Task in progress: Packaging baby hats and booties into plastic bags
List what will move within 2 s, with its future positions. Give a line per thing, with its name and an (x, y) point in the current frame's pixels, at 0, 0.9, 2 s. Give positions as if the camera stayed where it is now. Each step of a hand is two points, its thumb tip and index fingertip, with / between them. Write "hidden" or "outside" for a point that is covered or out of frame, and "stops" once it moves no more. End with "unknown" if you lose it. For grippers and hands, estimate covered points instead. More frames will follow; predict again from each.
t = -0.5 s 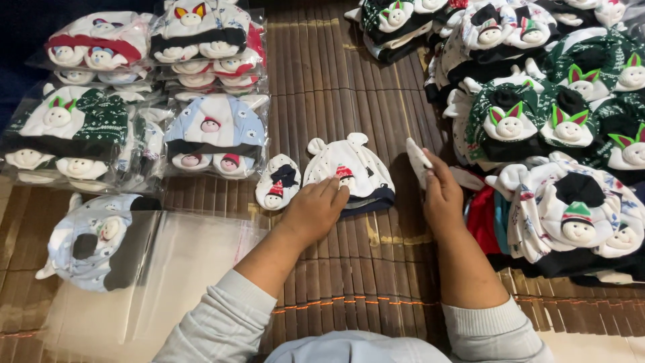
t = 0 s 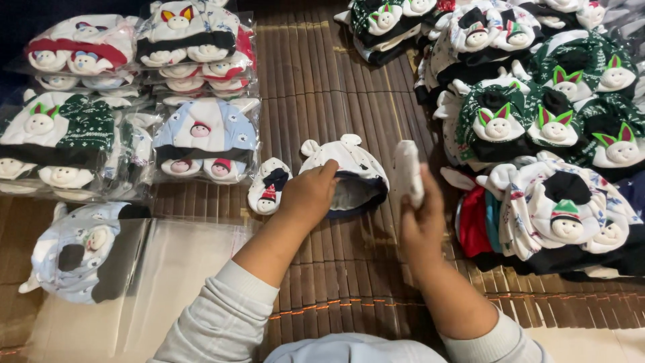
white baby bootie with snowman face: (407, 173) hidden (379, 208)
left hand: (333, 182)/(332, 175) (340, 190)/(344, 186) (336, 192)/(328, 177)
right hand: (402, 202)/(416, 171) (367, 207)/(363, 196) (269, 221)/(267, 185)

